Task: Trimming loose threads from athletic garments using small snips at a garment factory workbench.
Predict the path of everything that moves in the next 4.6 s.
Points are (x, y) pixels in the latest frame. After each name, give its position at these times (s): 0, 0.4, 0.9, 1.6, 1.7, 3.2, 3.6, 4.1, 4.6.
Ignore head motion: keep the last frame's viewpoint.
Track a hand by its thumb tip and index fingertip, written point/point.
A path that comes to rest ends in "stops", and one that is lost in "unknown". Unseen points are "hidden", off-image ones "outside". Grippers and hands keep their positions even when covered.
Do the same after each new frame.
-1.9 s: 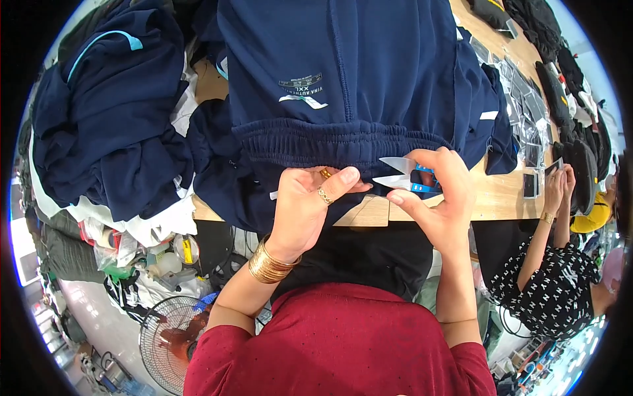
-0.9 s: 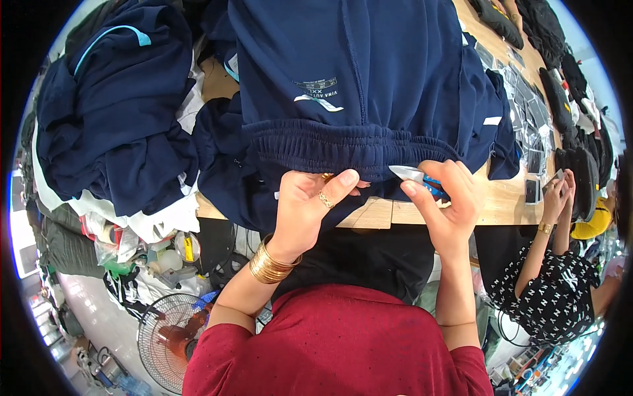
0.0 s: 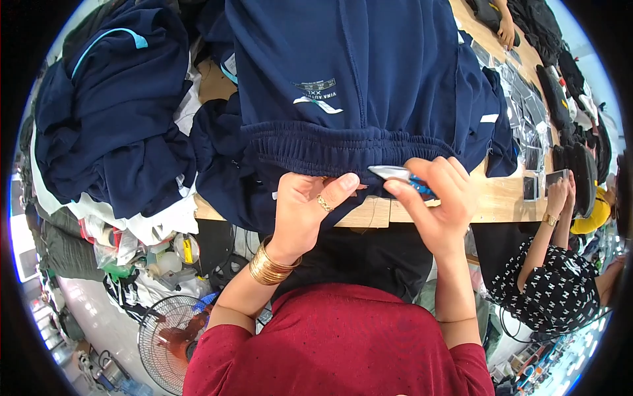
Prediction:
blue-handled thread snips: (405, 179) (410, 186) (404, 186) (406, 186) (407, 185) (408, 141) (434, 173) (413, 189) (417, 189)
left hand: (351, 183)/(356, 169) (342, 176)/(358, 182) (339, 175)/(359, 184) (337, 175)/(355, 183) (337, 175)/(355, 183) (353, 152)/(364, 141) (354, 156)/(373, 144) (341, 153)/(373, 155) (335, 150)/(366, 147)
right hand: (387, 184)/(409, 170) (390, 195)/(414, 176) (386, 194)/(411, 179) (393, 189)/(417, 176) (393, 188)/(417, 176) (372, 147)/(379, 153) (405, 185)/(432, 163) (395, 199)/(422, 182) (396, 198)/(421, 185)

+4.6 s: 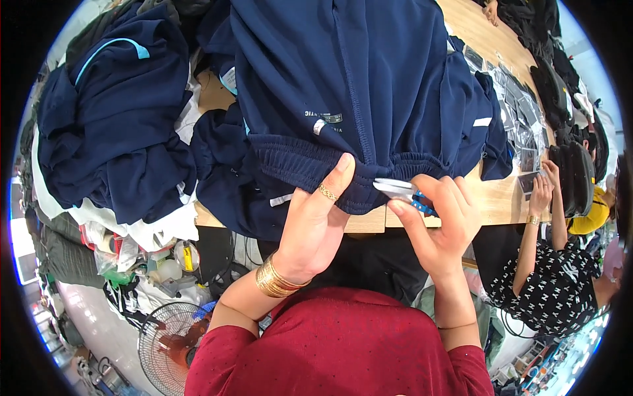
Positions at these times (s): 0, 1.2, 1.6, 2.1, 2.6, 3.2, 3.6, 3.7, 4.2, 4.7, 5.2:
blue-handled thread snips: (408, 193) (415, 190) (409, 192) (409, 192) (411, 192) (406, 196) (407, 196) (409, 195) (405, 194) (479, 188) (486, 165)
navy athletic pants: (338, 99) (341, 98) (343, 97) (342, 98) (344, 97) (343, 97) (344, 98) (343, 98) (342, 94) (329, 75) (340, 77)
left hand: (328, 157)/(358, 154) (325, 158)/(361, 151) (326, 158)/(368, 155) (328, 157)/(367, 154) (326, 156)/(366, 153) (331, 154)/(370, 157) (336, 153)/(371, 160) (337, 153)/(372, 160) (323, 155)/(367, 155) (209, 151)/(229, 144) (301, 171)/(308, 157)
right hand: (388, 202)/(411, 188) (397, 198)/(422, 184) (392, 201)/(416, 186) (394, 199)/(418, 187) (397, 197)/(421, 186) (388, 205)/(415, 190) (392, 202)/(418, 190) (393, 201)/(418, 189) (389, 203)/(415, 183) (473, 198)/(483, 193) (477, 161)/(471, 158)

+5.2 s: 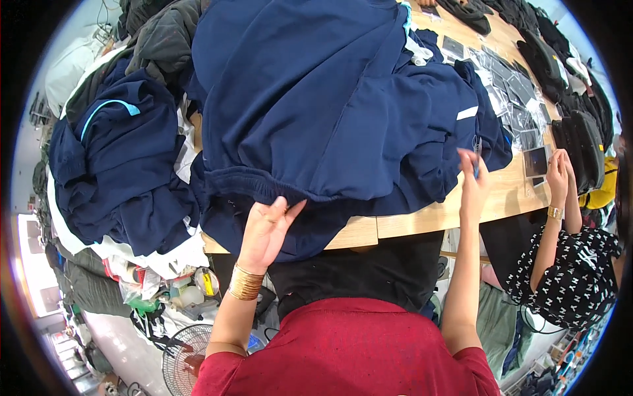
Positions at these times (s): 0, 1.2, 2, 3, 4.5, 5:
blue-handled thread snips: (476, 158) (340, 240) (484, 164) (473, 120) (429, 151) (429, 150)
navy athletic pants: (302, 104) (298, 136) (326, 137) (344, 134) (352, 127) (352, 127)
left hand: (279, 198)/(286, 183) (197, 221)/(191, 198) (213, 230)/(212, 212) (271, 172)/(258, 147) (261, 161)/(252, 144) (262, 159)/(253, 143)
right hand: (465, 156)/(460, 154) (354, 227)/(344, 216) (473, 175)/(469, 166) (452, 123)/(447, 124) (427, 145)/(427, 147) (426, 144)/(426, 145)

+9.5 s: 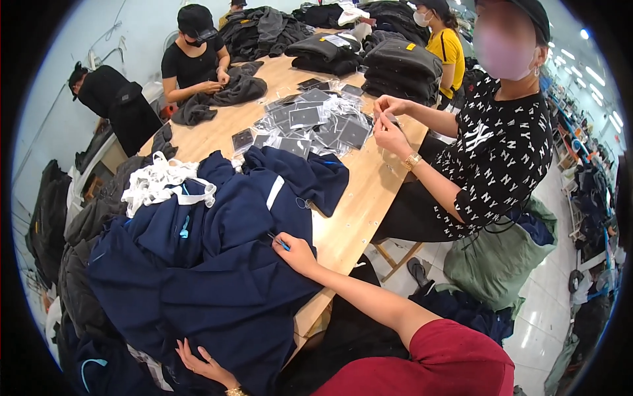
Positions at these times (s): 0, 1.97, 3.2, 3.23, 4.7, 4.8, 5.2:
right hand: (273, 243)/(276, 243) (280, 244)/(279, 227) (282, 241)/(280, 234) stops

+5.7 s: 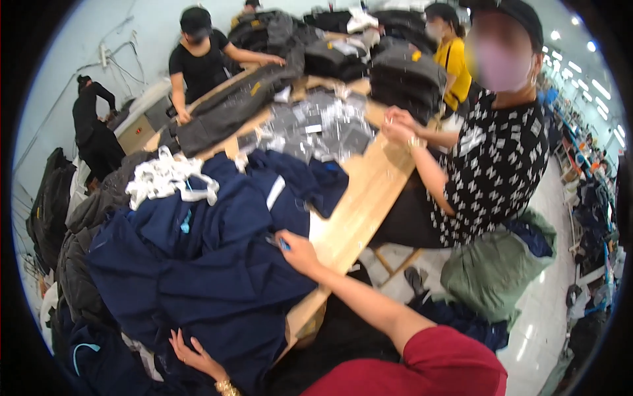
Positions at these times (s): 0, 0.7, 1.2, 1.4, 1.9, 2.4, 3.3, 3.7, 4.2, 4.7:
blue-handled thread snips: (279, 243) (278, 245) (280, 243) (279, 242) (279, 243) (279, 244) (312, 218) (311, 322) (305, 312) (299, 302)
left hand: (190, 338)/(178, 332) (192, 337)/(179, 331) (192, 338)/(179, 332) (190, 338)/(178, 331) (191, 339)/(179, 332) (192, 339)/(180, 332) (196, 339)/(182, 332) (219, 336)/(206, 327) (249, 311)/(250, 300) (378, 291)/(379, 282)

